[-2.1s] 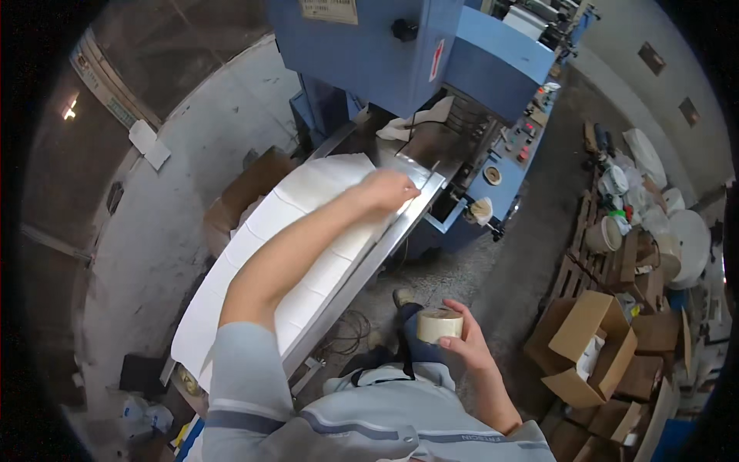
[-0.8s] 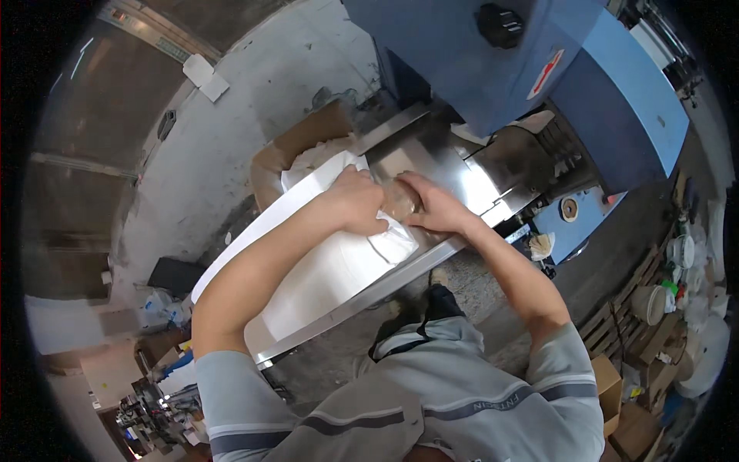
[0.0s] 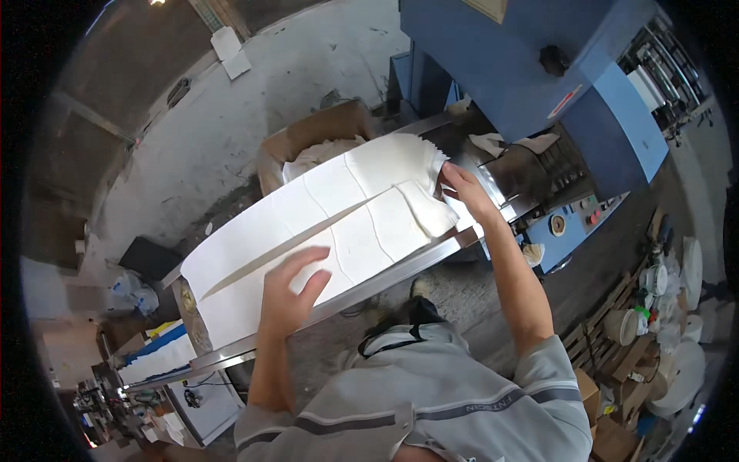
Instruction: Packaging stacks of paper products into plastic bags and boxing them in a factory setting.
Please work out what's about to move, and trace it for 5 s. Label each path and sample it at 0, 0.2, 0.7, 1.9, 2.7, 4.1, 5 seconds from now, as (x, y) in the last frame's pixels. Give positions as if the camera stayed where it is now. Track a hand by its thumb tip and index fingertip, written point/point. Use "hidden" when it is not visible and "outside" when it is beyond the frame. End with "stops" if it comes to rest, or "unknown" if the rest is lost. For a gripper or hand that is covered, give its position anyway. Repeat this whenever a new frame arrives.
left hand: (330, 275)/(328, 255) (302, 315)/(301, 302) (274, 346)/(277, 341) (299, 459)/(302, 456) outside outside outside
right hand: (448, 167)/(441, 167) (438, 155)/(437, 161) (472, 194)/(486, 179) (343, 399)/(343, 382) (282, 406)/(281, 402) outside outside/(170, 461)

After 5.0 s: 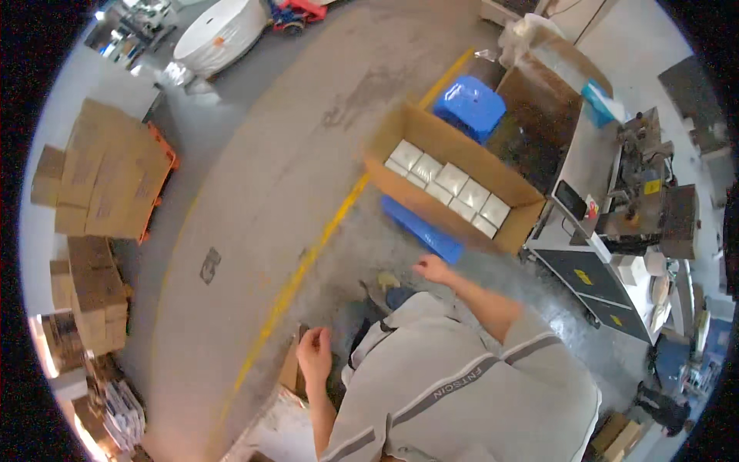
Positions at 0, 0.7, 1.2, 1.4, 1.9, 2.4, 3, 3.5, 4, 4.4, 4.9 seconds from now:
clear plastic bag: hidden hidden hidden hidden hidden hidden hidden (619, 102) (607, 74) (606, 91) (607, 99)
left hand: (328, 331)/(326, 332) (286, 166)/(290, 169) (341, 77)/(342, 81) (388, 56)/(380, 60) (439, 55)/(433, 56) (529, 69)/(522, 67) (614, 108)/(616, 105) (631, 109)/(631, 111) (614, 110)/(616, 114) (587, 117)/(585, 117) (585, 121)/(590, 127)
right hand: (418, 270)/(421, 267) (299, 167)/(303, 171) (349, 88)/(348, 100) (384, 72)/(377, 87) (478, 83)/(476, 88) (582, 150)/(587, 158) (579, 162)/(585, 167) (584, 166)/(588, 174) (596, 127)/(607, 136) (592, 122)/(594, 125) (585, 126)/(586, 129)

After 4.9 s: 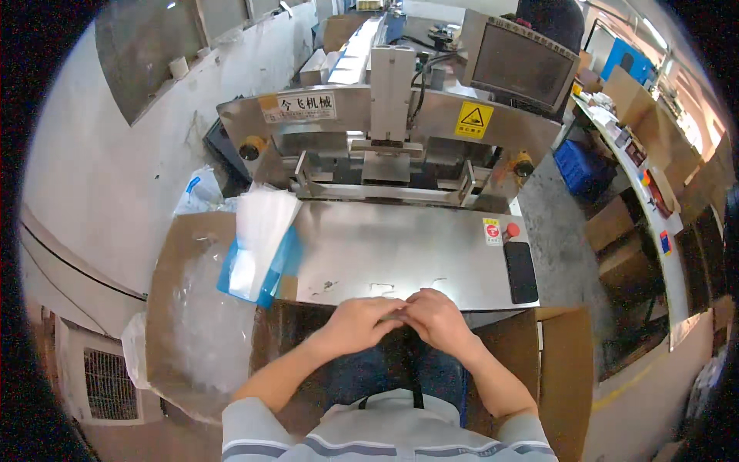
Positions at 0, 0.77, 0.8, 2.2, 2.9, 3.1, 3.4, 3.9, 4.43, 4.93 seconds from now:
clear plastic bag: (397, 321) (381, 219) (384, 213) (393, 214) (390, 199) (405, 198) (405, 198) (391, 207) (432, 267) (499, 288)
stack of white napkins: hidden hidden hidden hidden (392, 208) (392, 208) (392, 208) (389, 208) (429, 278) (473, 299)
left hand: (400, 324)/(403, 309) (370, 200)/(363, 209) (371, 194)/(364, 202) (399, 269)/(382, 248) (367, 254)/(337, 232) (369, 254)/(342, 231) (363, 255)/(337, 234) (370, 207)/(358, 205) (406, 213)/(401, 207) (391, 209)/(390, 202)
right hand: (409, 320)/(412, 315) (412, 213)/(415, 215) (413, 206)/(416, 208) (394, 188)/(402, 180) (389, 186)/(396, 170) (418, 227)/(422, 211) (423, 258)/(429, 242) (406, 218)/(421, 209) (446, 282)/(455, 253) (457, 308)/(471, 272)

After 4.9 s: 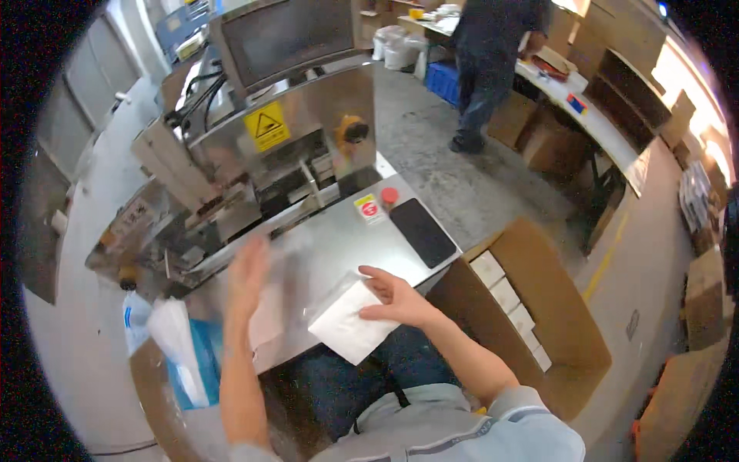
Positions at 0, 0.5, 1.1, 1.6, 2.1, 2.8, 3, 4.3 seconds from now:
clear plastic bag: (352, 318) (334, 399) (457, 350) (540, 302) (536, 352) (510, 356) stops
stack of white napkins: (354, 322) (314, 373) (431, 327) (497, 305) (534, 354) (506, 358) stops
left hand: (255, 257)/(254, 248) (225, 418)/(241, 397) (385, 312)/(346, 273) (410, 329)/(387, 293) (343, 293)/(326, 275) (260, 309)/(249, 294) (166, 318)/(158, 308) (135, 339)/(131, 333)
right hand: (367, 316)/(364, 269) (327, 370)/(311, 326) (440, 327)/(429, 295) (468, 336)/(484, 289) (543, 358)/(546, 348) (513, 372)/(516, 377) (508, 368)/(510, 378) (508, 369)/(504, 377)

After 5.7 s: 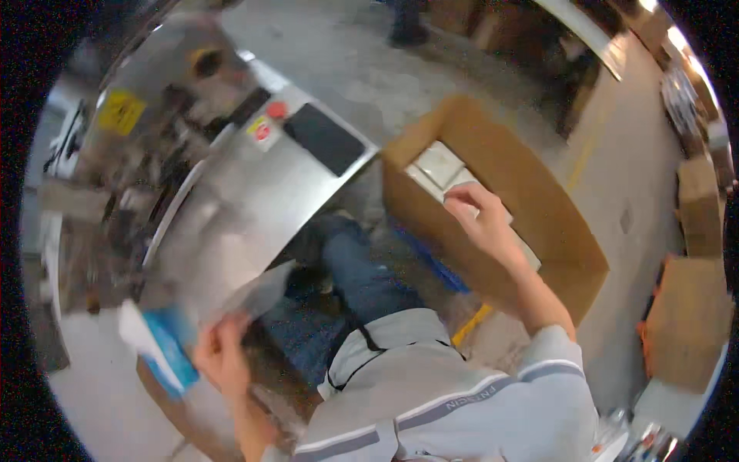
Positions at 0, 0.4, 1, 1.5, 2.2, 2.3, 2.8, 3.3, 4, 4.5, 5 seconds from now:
clear plastic bag: (256, 296) (307, 314) (280, 297) (253, 280) (201, 226) (203, 225) (185, 233) (191, 231) (221, 274) (253, 288) (270, 343)
stack of white napkins: hidden hidden hidden hidden hidden hidden hidden hidden (191, 248) (220, 255) (236, 282)
left hand: (228, 323)/(228, 314) (278, 334)/(280, 329) (264, 316)/(257, 299) (220, 300)/(222, 294) (176, 199)/(166, 198) (178, 207)/(166, 205) (232, 262)/(208, 259) (223, 268)/(190, 273) (182, 291)/(179, 283) (203, 271)/(201, 260) (215, 306)/(206, 289)
right hand: (446, 216)/(447, 205) (291, 308)/(290, 302) (279, 303)/(274, 295) (251, 260)/(255, 251) (188, 203)/(182, 186) (188, 205)/(179, 187) (183, 209)/(174, 188) (169, 201)/(163, 183) (205, 221)/(207, 193) (234, 225)/(236, 215) (238, 272)/(233, 212)

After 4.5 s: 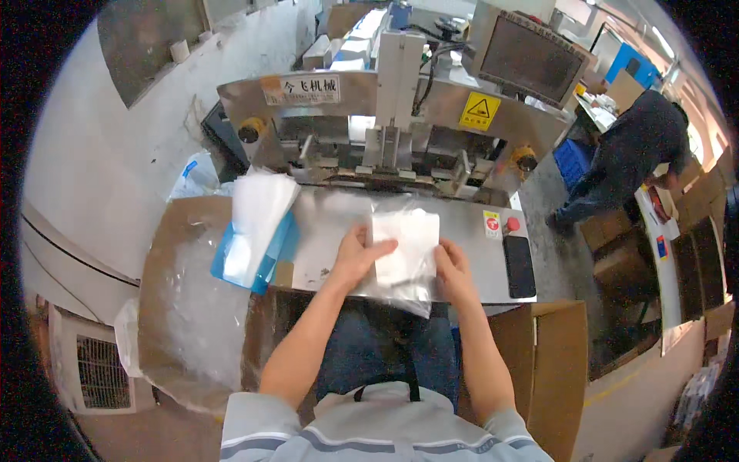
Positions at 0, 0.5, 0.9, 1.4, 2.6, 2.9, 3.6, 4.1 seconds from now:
clear plastic bag: (404, 291) (395, 337) (255, 323) hidden hidden hidden hidden hidden
stack of white napkins: (405, 247) (419, 280) (451, 271) (383, 269) (416, 302) (429, 313) (460, 284) (458, 332)
left hand: (400, 245)/(385, 231) (395, 277)/(389, 256) (228, 273)/(232, 270) (314, 295)/(339, 282) (407, 302)/(396, 268) (403, 300)/(394, 272) (407, 284)/(447, 275) (405, 318)/(446, 311)
right hand: (442, 246)/(436, 238) (443, 280)/(454, 241) (485, 264)/(471, 248) (403, 312)/(429, 266) (481, 282)/(478, 266) (451, 312)/(462, 281) (465, 320)/(488, 290) (460, 332)/(455, 282)

